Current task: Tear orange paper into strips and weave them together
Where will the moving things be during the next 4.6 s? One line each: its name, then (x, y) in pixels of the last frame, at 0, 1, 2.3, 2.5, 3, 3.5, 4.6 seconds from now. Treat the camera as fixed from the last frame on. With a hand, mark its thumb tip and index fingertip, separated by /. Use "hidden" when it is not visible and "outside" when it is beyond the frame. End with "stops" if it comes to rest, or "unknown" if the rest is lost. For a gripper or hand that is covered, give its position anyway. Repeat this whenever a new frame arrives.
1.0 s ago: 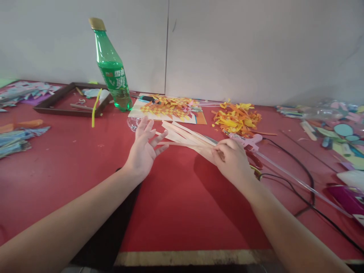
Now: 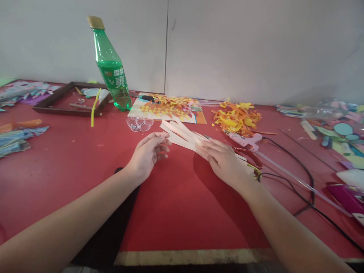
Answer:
bundle of pale peach paper strips: (196, 143) (193, 148) (192, 152) (191, 151) (176, 156) (161, 151) (159, 136)
left hand: (165, 138)/(166, 137) (169, 140)/(170, 142) (189, 162)/(191, 168) (193, 170)/(199, 165) (179, 154)/(184, 152) (170, 138)/(163, 140) (148, 121)/(144, 127)
right hand: (210, 154)/(199, 147) (203, 159)/(200, 147) (208, 162)/(200, 153) (207, 163)/(201, 157) (186, 179)/(179, 162) (191, 175)/(187, 164) (182, 147)/(182, 148)

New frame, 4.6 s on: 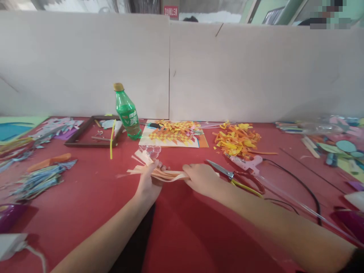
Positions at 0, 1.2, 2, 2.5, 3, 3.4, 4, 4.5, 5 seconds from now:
bundle of pale peach paper strips: (168, 175) (174, 145) (178, 148) (177, 152) stops
clear flower-shaped plastic dish: (151, 151) (140, 145) (127, 157) (120, 159) (123, 158) stops
left hand: (158, 160)/(155, 164) (151, 153)/(132, 136) (135, 162)/(118, 151) (147, 162)/(137, 147) (180, 167)/(176, 153) (183, 161)/(177, 151) (179, 159)/(176, 151) (178, 159)/(174, 154) (181, 160)/(173, 156)
right hand: (187, 176)/(187, 176) (182, 148)/(184, 147) (178, 153)/(175, 152) (175, 161)/(172, 154) (189, 151)/(185, 150) (191, 146)/(186, 146) (188, 144)/(187, 139) (183, 145)/(181, 145) (173, 145)/(172, 145)

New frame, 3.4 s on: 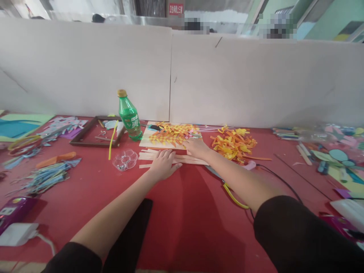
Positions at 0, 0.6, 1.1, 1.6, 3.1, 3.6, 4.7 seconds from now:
left hand: (180, 163)/(176, 153) (177, 161)/(174, 153) (176, 161)/(173, 156) (178, 163)/(171, 158) (180, 168)/(172, 159) (180, 168)/(172, 159) (165, 137)/(166, 137)
right hand: (189, 149)/(184, 148) (187, 146)/(185, 142) (181, 148)/(180, 148) (172, 147)/(171, 147) (175, 146)/(175, 145) stops

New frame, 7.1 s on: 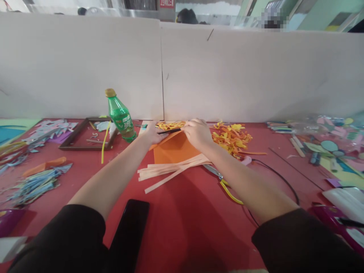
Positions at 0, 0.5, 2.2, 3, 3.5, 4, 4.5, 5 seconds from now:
bundle of pale peach paper strips: (172, 168) (172, 168) (172, 168) (172, 168) (172, 168) (172, 168) (171, 175) (174, 154)
orange paper sheet: (175, 149) (210, 166) (198, 232) stops
orange paper sheet: hidden (163, 149) (181, 145) (185, 142) (187, 140) (191, 139) (197, 140) (197, 140)
paper stack with yellow-orange woven artwork: (168, 127) hidden (171, 127) (171, 127) (171, 127) (171, 128) (167, 134) (167, 134)
right hand: (185, 130)/(181, 132) (226, 140)/(224, 144) (179, 158)/(174, 155) (176, 153)/(167, 144) (174, 146)/(168, 139) (169, 146)/(168, 142) (187, 176)/(177, 166) (185, 154)/(181, 153)

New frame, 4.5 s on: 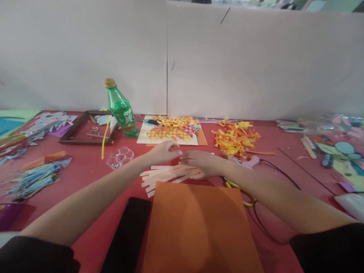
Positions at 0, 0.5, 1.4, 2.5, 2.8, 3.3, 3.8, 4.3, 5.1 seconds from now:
bundle of pale peach paper strips: (173, 173) (177, 152) (177, 155) stops
orange paper sheet: (200, 230) (200, 230) (208, 207) (198, 215) (200, 217) (198, 216) (199, 215) stops
left hand: (183, 151)/(179, 149) (171, 161)/(176, 150) (188, 195)/(185, 172) (174, 205)/(179, 200) (189, 212)/(189, 190) (191, 225)/(187, 187) (191, 224)/(178, 177) (193, 226)/(180, 179) (191, 223)/(180, 181)
right hand: (191, 175)/(181, 164) (189, 152)/(185, 150) (219, 179)/(223, 177) (201, 212)/(190, 204) (204, 218)/(190, 211) (204, 227)/(189, 212) (203, 235)/(188, 211) (200, 236)/(186, 210) (200, 241)/(186, 210)

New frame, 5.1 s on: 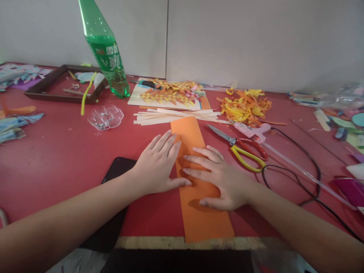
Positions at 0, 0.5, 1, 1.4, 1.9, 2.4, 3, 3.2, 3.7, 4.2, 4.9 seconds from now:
left hand: (191, 184)/(179, 142) (180, 169)/(178, 144) (187, 179)/(179, 145) (190, 193)/(181, 151) (189, 191)/(180, 153) (188, 194)/(180, 153) (189, 195)/(181, 149) (189, 194)/(182, 149) (188, 195)/(182, 150) (191, 195)/(188, 151) (191, 198)/(188, 151)
right hand: (200, 203)/(184, 171) (200, 202)/(184, 172) (200, 204)/(184, 172) (200, 201)/(184, 172) (199, 201)/(183, 172) (200, 201)/(184, 172) (201, 166)/(194, 146) (201, 166)/(193, 146) (200, 166)/(192, 146) (199, 167)/(191, 147) (205, 141)/(196, 131)

